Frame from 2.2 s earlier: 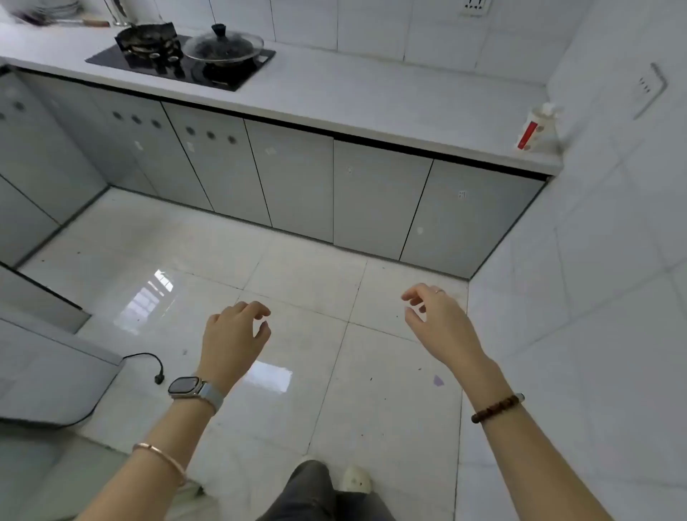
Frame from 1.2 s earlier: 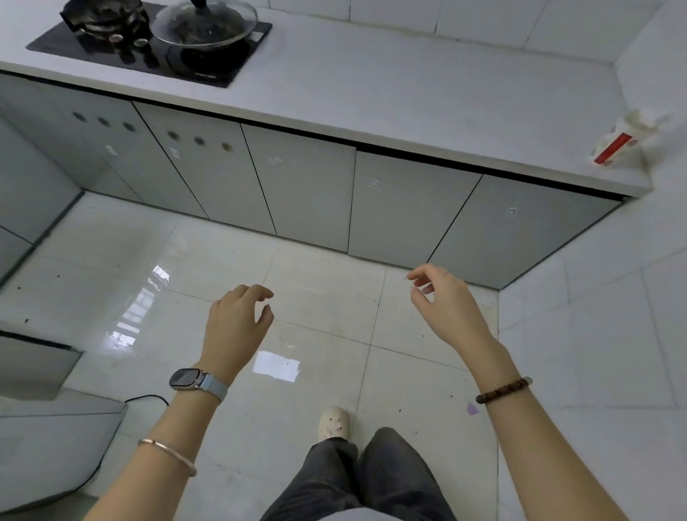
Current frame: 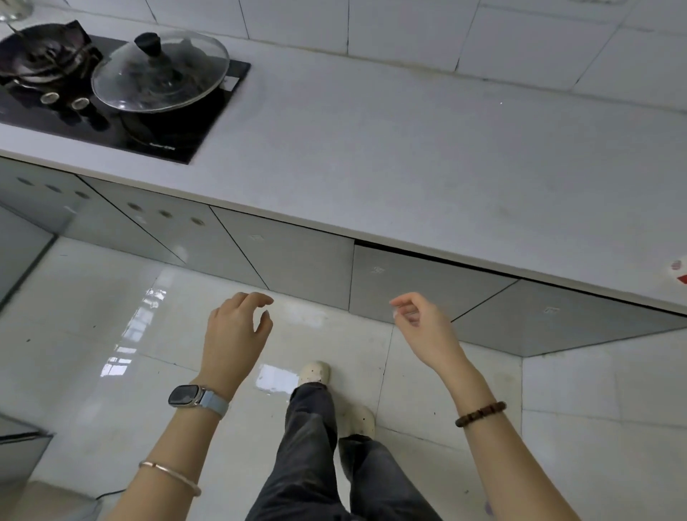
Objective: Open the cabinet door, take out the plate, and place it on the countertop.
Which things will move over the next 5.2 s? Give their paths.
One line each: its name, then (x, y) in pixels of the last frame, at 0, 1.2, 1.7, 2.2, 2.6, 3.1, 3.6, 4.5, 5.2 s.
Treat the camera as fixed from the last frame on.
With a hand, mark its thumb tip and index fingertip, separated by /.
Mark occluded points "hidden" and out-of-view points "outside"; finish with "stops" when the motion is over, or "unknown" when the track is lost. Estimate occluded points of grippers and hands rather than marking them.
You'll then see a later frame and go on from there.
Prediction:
grey cabinet door with black frame: (419, 288) (419, 288) (421, 290) (428, 297) (428, 312) (446, 346) (477, 376) (481, 358) (481, 358)
left hand: (261, 317)/(267, 305) (285, 263)/(292, 257) (320, 261)/(331, 247) (353, 264)/(358, 238) (357, 263)/(360, 237) (393, 285)/(398, 256) (431, 297)/(439, 269) (343, 257)/(349, 253) (316, 234)/(326, 232)
right hand: (399, 312)/(393, 306) (382, 251)/(379, 251) (385, 249)/(381, 246) (392, 269)/(381, 268) (401, 305)/(387, 306) (450, 383)/(433, 380) (528, 426)/(497, 421) (431, 279)/(426, 269) (347, 237)/(346, 220)

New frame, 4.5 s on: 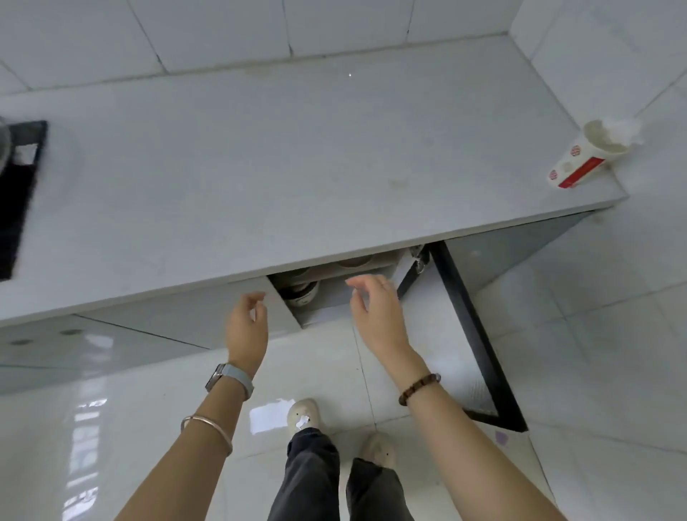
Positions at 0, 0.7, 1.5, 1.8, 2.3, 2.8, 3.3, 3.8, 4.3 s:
grey cabinet door with black frame: (193, 317) (193, 317) (202, 311) (193, 318) (167, 357) (139, 396) (116, 411) (97, 409) (78, 449)
left hand: (257, 305)/(263, 295) (218, 289)/(229, 281) (228, 286)/(240, 276) (222, 315)/(235, 306) (176, 407)/(194, 400) (83, 486)/(114, 473) (19, 511)/(51, 513) (41, 458)/(38, 442) (166, 367)/(169, 354)
right hand: (357, 291)/(348, 282) (252, 281)/(243, 262) (268, 280)/(255, 260) (261, 290)/(248, 268) (224, 306)/(209, 278) (163, 317)/(144, 291) (138, 322)/(119, 297) (163, 313)/(152, 292) (263, 317)/(258, 308)

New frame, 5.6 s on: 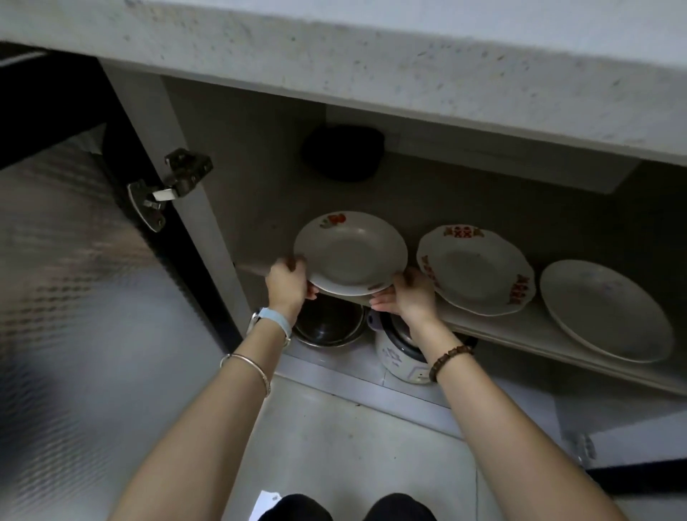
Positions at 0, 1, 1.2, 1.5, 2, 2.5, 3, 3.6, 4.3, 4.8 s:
round white plate with orange flowers: (351, 252) (233, 315) hidden hidden hidden hidden hidden hidden hidden hidden
left hand: (298, 259)/(302, 261) outside unknown
right hand: (398, 272)/(387, 280) (493, 410)/(450, 365) unknown

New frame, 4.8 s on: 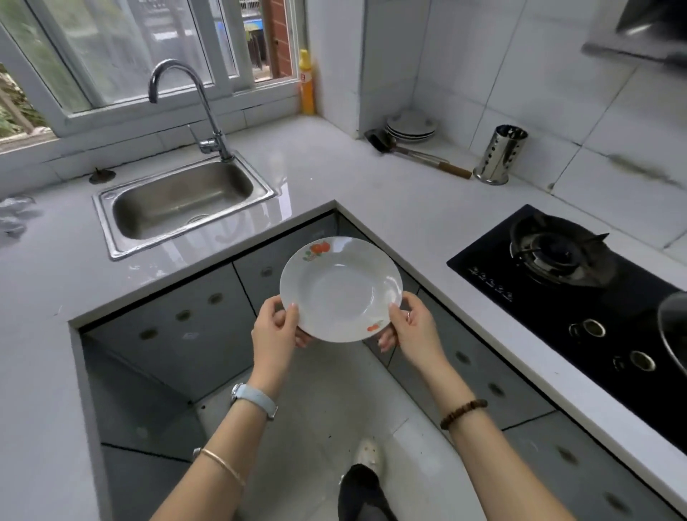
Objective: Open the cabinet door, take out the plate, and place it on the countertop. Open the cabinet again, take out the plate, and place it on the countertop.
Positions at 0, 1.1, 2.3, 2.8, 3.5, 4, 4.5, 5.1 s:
round white plate with orange flowers: (341, 289) (430, 221) (459, 216) (459, 213) (459, 213) (459, 213) hidden hidden
left hand: (293, 304)/(296, 302) (402, 206)/(405, 202) (433, 193)/(434, 191) (436, 183)/(436, 180) (511, 231)/(520, 230) (608, 371)/(622, 370) outside outside
right hand: (390, 304)/(385, 300) (460, 223)/(461, 226) (473, 216)/(482, 218) (484, 209)/(496, 211) (570, 274)/(582, 270) outside outside outside

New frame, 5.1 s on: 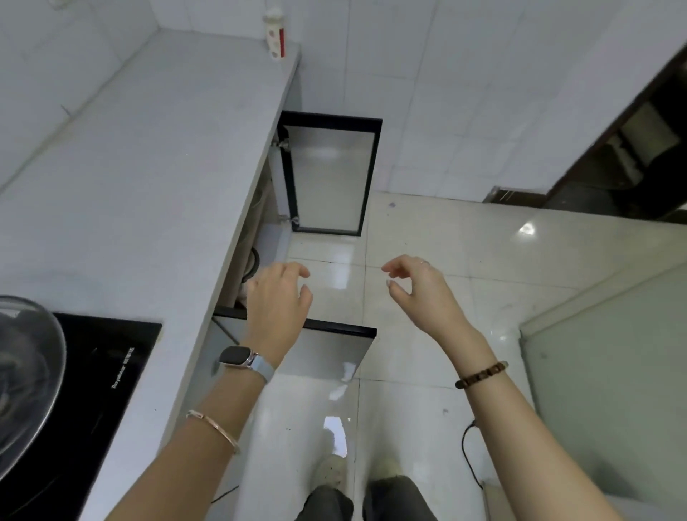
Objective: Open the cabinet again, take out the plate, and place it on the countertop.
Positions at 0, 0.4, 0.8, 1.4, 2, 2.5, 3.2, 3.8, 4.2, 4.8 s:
left hand: (301, 286)/(304, 276) (358, 251)/(360, 244) (382, 237)/(380, 230) (354, 193)/(352, 189) (290, 183)/(287, 180) (290, 200)/(284, 200) (286, 210)/(283, 211) (240, 250)/(238, 251) (221, 247)/(227, 247) (242, 246)/(241, 245)
right hand: (392, 281)/(385, 271) (437, 242)/(428, 234) (461, 204)/(452, 198) (418, 161)/(410, 159) (330, 129)/(322, 129) (294, 139)/(288, 144) (290, 171)/(285, 175) (254, 210)/(252, 214) (240, 215)/(240, 220) (256, 213)/(251, 213)

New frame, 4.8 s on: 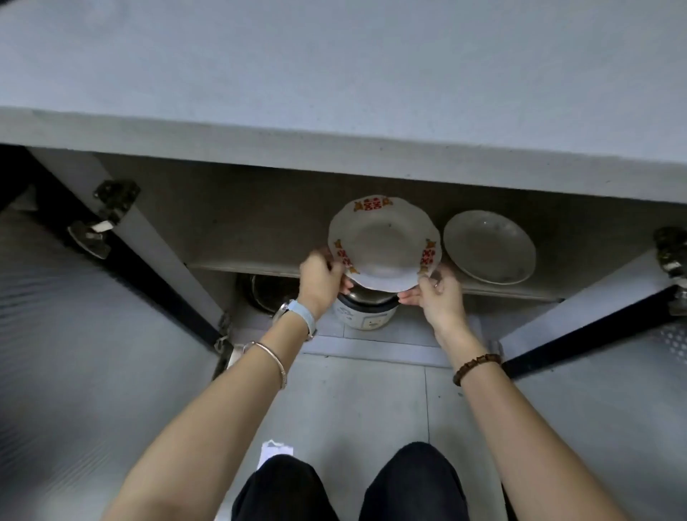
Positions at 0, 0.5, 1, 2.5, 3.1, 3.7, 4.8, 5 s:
scalloped white plate with red patterns: (384, 243) (328, 318) hidden hidden hidden hidden outside outside
left hand: (335, 262)/(340, 262) (219, 376)/(223, 363) unknown
right hand: (422, 276)/(421, 266) (423, 384)/(413, 346) unknown

